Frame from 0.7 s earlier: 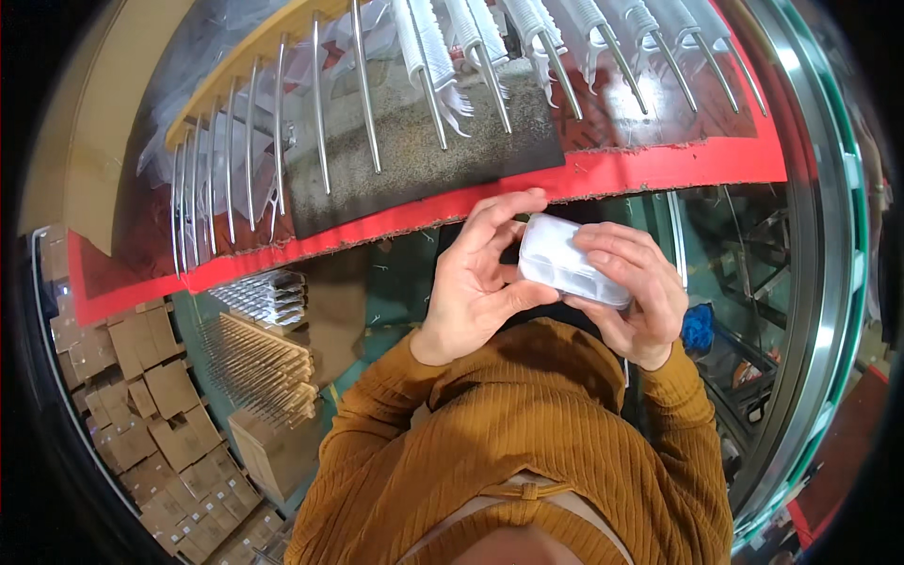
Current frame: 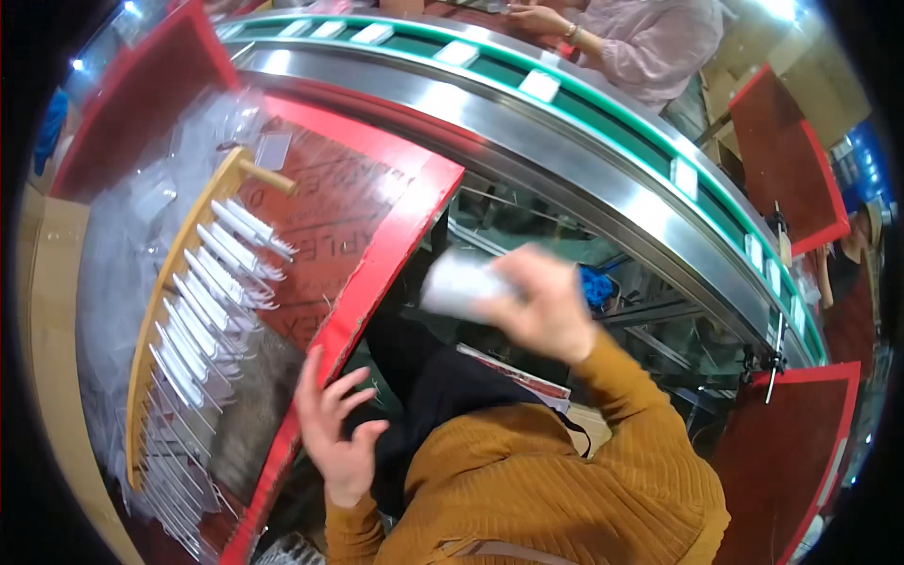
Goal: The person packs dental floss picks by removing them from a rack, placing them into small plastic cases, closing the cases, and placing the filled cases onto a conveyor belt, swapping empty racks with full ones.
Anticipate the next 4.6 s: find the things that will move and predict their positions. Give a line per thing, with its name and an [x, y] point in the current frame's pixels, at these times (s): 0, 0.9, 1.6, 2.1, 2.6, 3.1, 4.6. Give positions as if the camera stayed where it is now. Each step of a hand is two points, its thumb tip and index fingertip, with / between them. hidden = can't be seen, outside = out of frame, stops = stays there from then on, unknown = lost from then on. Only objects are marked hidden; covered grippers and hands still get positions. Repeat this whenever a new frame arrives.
bunch of white floss picks: [178, 376] [178, 376] [392, 482] [598, 473] [598, 435] [577, 434] [577, 423]
clear hinged plastic case: hidden hidden hidden hidden [566, 382] [545, 402] [550, 401]
left hand: [382, 407]/[322, 359] [251, 427]/[211, 398] [399, 457]/[325, 453] [555, 475]/[487, 482] [571, 439]/[532, 400] [584, 433]/[529, 415] [601, 414]/[572, 386]
right hand: [484, 301]/[496, 272] [374, 170]/[357, 153] [463, 179]/[438, 159] [480, 130]/[471, 123] [591, 398]/[568, 374] [558, 389]/[547, 396] [578, 370]/[541, 379]

